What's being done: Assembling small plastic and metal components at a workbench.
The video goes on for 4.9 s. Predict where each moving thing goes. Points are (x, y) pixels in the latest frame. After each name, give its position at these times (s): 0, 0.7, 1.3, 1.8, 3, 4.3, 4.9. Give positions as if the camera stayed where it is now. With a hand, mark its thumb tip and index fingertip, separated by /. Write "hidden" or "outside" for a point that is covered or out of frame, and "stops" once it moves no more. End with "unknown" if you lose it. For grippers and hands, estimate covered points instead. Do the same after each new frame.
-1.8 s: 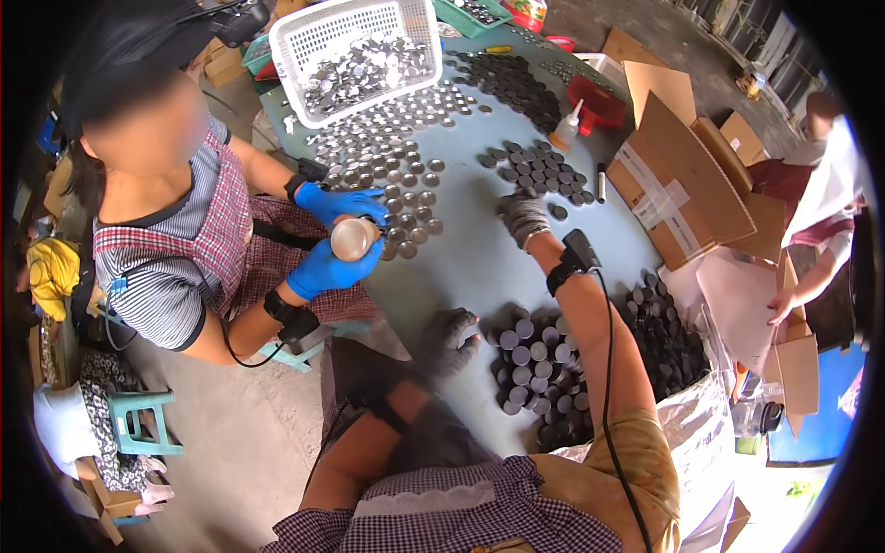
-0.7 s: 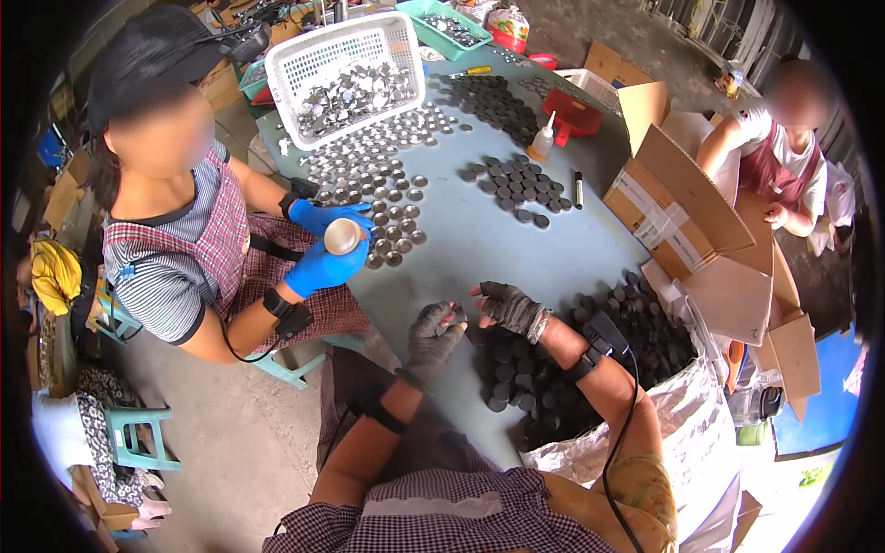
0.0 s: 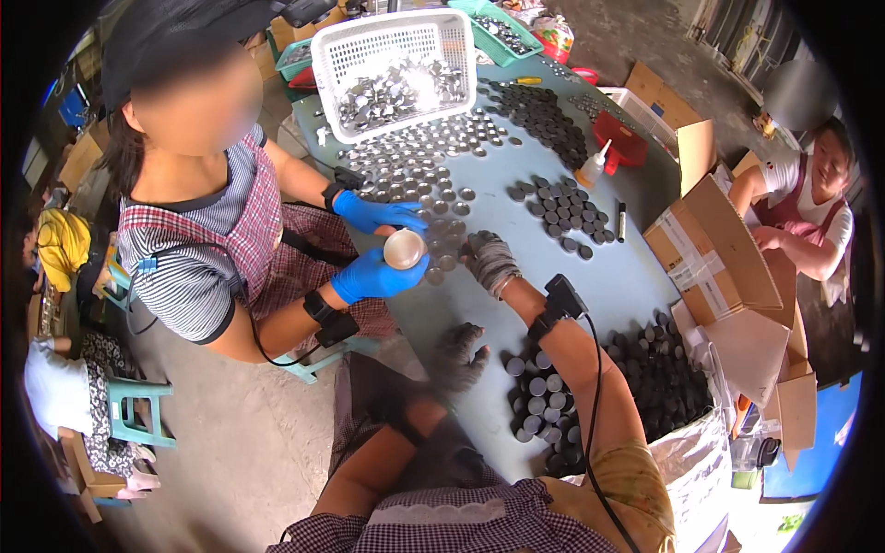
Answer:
black round cap: hidden (517, 357) (491, 328) (476, 323) (561, 251) stops
black round cap: hidden hidden hidden hidden hidden (455, 312) (511, 255)
left hand: (483, 347)/(480, 330) (515, 370)/(522, 348) (494, 348)/(481, 320) (479, 345)/(465, 316) (505, 355)/(507, 331) (455, 333)/(444, 315) (449, 337)/(444, 320)
right hand: (465, 258)/(466, 248) (548, 284)/(554, 269) (503, 327)/(494, 326) (495, 328)/(490, 318) (555, 281)/(562, 260) (452, 316)/(454, 309) (513, 263)/(510, 254)

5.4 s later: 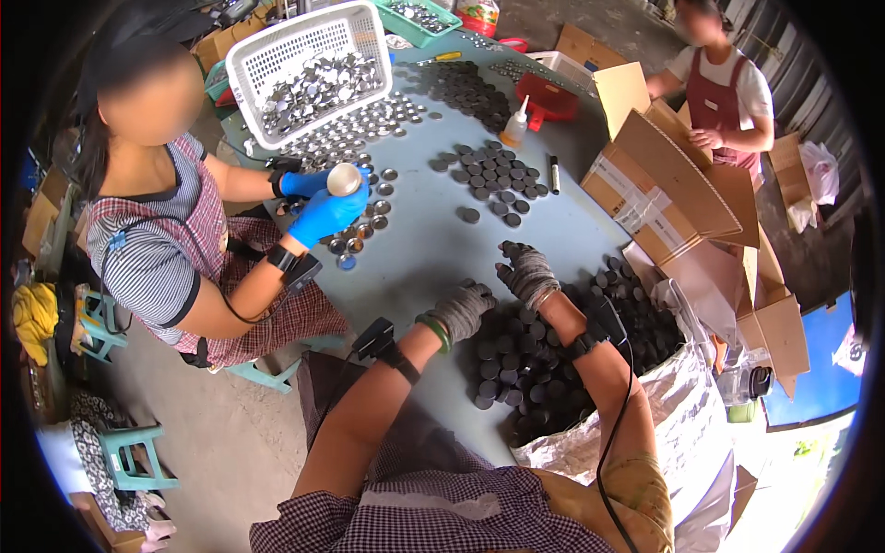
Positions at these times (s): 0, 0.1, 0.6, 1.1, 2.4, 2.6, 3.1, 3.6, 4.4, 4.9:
black round cap: (488, 303) (484, 307) (443, 307) (436, 311) (365, 250) (375, 266) (474, 227) stops
black round cap: hidden hidden hidden hidden hidden hidden hidden (483, 349) (409, 310) (365, 239)
left hand: (477, 311)/(494, 301) (475, 309)/(489, 301) (445, 311)/(449, 297) (441, 327)/(434, 305) (402, 310)/(397, 300) (400, 314)/(397, 305) (416, 327)/(418, 315) (483, 352)/(491, 335) (420, 322)/(406, 300) (408, 311)/(395, 293)
right hand: (498, 267)/(503, 248) (494, 272)/(498, 259) (486, 300)/(494, 282) (437, 303)/(438, 298) (364, 263)/(364, 250) (374, 271)/(378, 263) (477, 239)/(475, 224) (492, 289)/(492, 270) (415, 304)/(410, 299) (364, 248)/(368, 236)

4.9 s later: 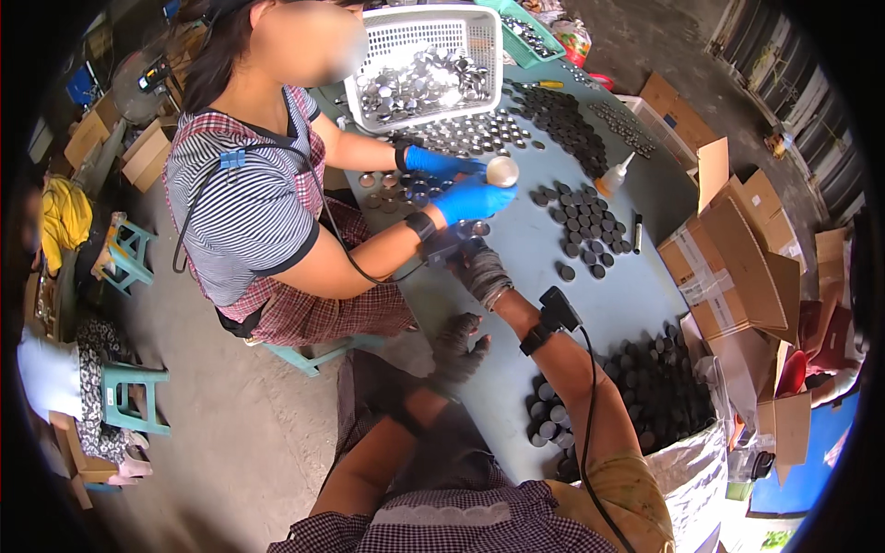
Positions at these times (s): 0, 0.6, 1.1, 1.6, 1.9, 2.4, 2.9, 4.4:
black round cap: (458, 254) (471, 271) (474, 282) (478, 285) (480, 285) (513, 272) (556, 237) (556, 237)
black round cap: hidden hidden hidden hidden hidden hidden (536, 383) (494, 269)
left hand: (487, 337)/(480, 317) (485, 332)/(479, 316) (479, 329)/(475, 315) (478, 329)/(475, 316) (481, 330)/(477, 317) (482, 329)/(479, 315) (531, 394)/(545, 374) (487, 325)/(481, 304)
right hand: (451, 262)/(457, 250) (467, 269)/(470, 261) (473, 287)/(476, 280) (478, 295)/(477, 285) (482, 293)/(483, 283) (504, 279)/(504, 271) (560, 313)/(569, 293) (486, 275)/(487, 271)

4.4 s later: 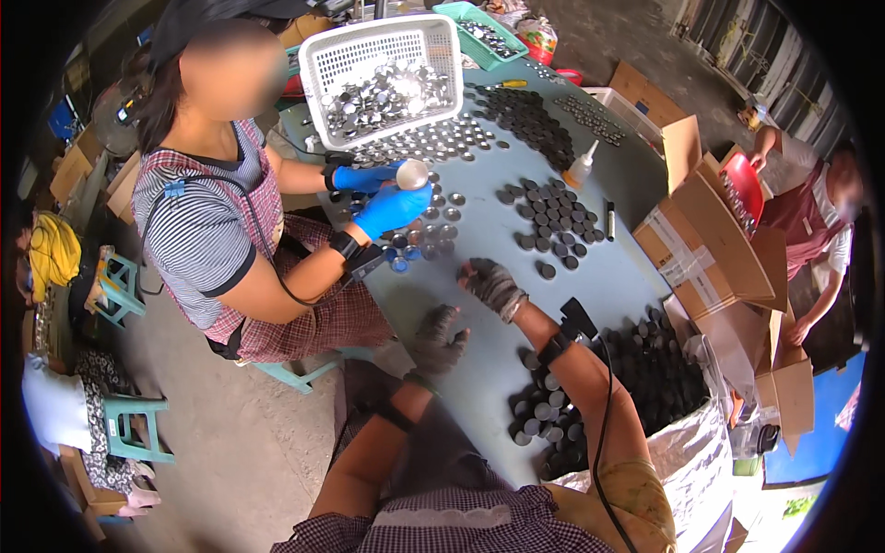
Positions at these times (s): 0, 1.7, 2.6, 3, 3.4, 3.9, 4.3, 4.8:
black round cap: (465, 272) (529, 259) (529, 259) hidden hidden hidden hidden hidden
black round cap: hidden (491, 358) (452, 316) (448, 227) (520, 245) (539, 266) stops
black round cap: hidden hidden hidden hidden hidden (537, 353) (525, 346) (466, 331)
left hand: (461, 328)/(453, 308) (483, 361)/(479, 336) (455, 335)/(444, 307) (457, 338)/(450, 315) (451, 330)/(445, 314) (531, 364)/(545, 342) (528, 353)/(537, 335) (470, 350)/(463, 324)
right hand: (457, 279)/(458, 276) (528, 297)/(527, 290) (455, 319)/(449, 316) (453, 236)/(458, 227) (511, 243)/(511, 238) (537, 304)/(538, 300) (535, 302)/(537, 298) (491, 325)/(483, 300)

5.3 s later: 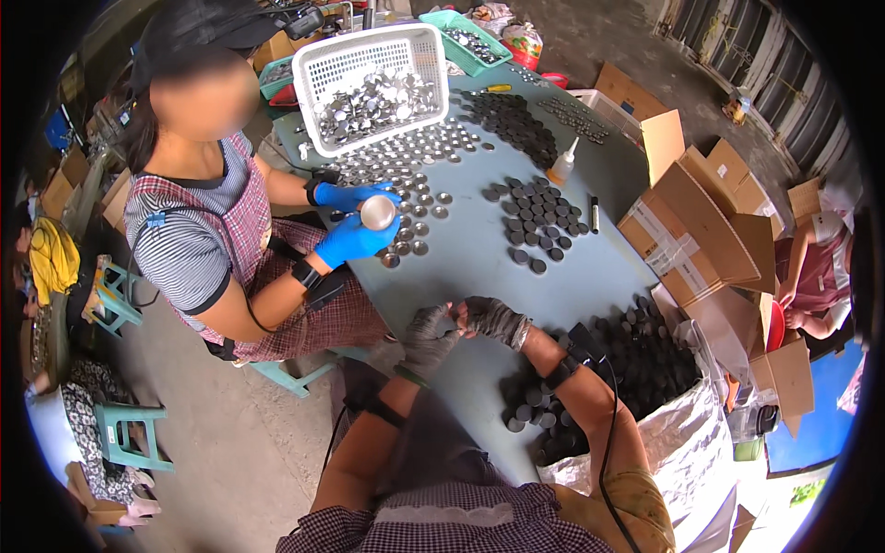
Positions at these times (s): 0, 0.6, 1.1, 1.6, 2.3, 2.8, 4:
black round cap: (458, 317) (432, 249) (509, 246) (509, 246) (509, 246) (509, 246) hidden
black round cap: hidden hidden hidden (508, 379) (460, 335) (448, 322) (522, 273)
left hand: (456, 332)/(445, 304) (451, 320)/(442, 301) (470, 358)/(475, 340) (500, 387)/(504, 362) (463, 347)/(448, 319) (455, 337)/(438, 309) (442, 332)/(441, 313)
right hand: (461, 320)/(455, 310) (428, 253)/(432, 246) (512, 294)/(512, 292) (506, 303)/(508, 299) (466, 325)/(458, 324) (461, 321)/(452, 312) (517, 279)/(520, 273)

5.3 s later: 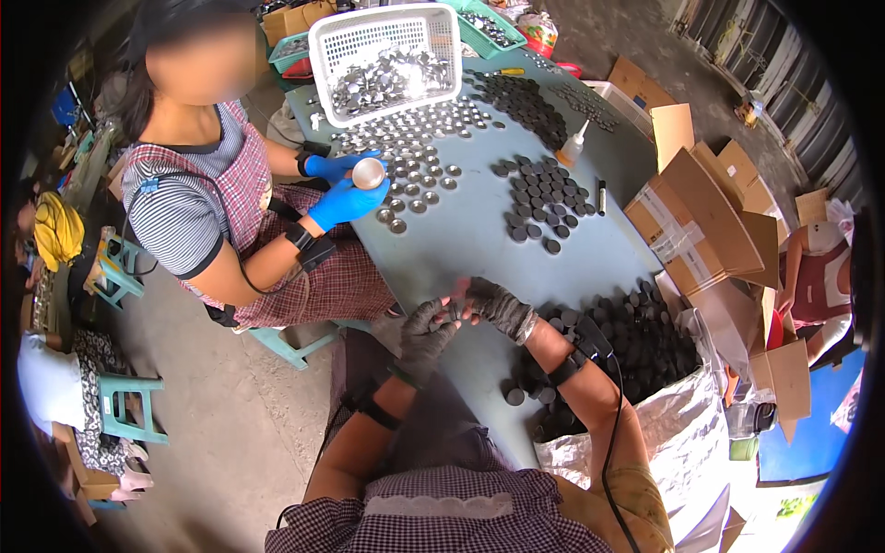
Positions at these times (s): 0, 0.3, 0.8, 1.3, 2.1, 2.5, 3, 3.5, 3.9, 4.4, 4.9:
black round cap: (452, 310) (448, 308) (419, 253) (425, 231) (497, 219) stops
black round cap: hidden hidden hidden hidden (515, 378) (468, 345) (453, 323) (451, 308) (449, 249) (437, 226) (506, 233)
left hand: (456, 326)/(446, 300) (456, 321)/(443, 295) (426, 281)/(411, 261) (420, 282)/(414, 267) (512, 398)/(513, 380) (473, 352)/(470, 332) (461, 337)/(460, 320) (456, 323)/(446, 300) (444, 292)/(437, 273) (445, 291)/(442, 276) (457, 303)/(457, 284)
right hand: (466, 299)/(456, 282) (467, 304)/(461, 296) (419, 258)/(422, 254) (428, 238)/(425, 232) (503, 278)/(506, 273) (505, 279)/(508, 275) (497, 290)/(493, 281) (470, 312)/(460, 299) (442, 258)/(442, 251) (436, 229)/(439, 223) (533, 264)/(533, 260)

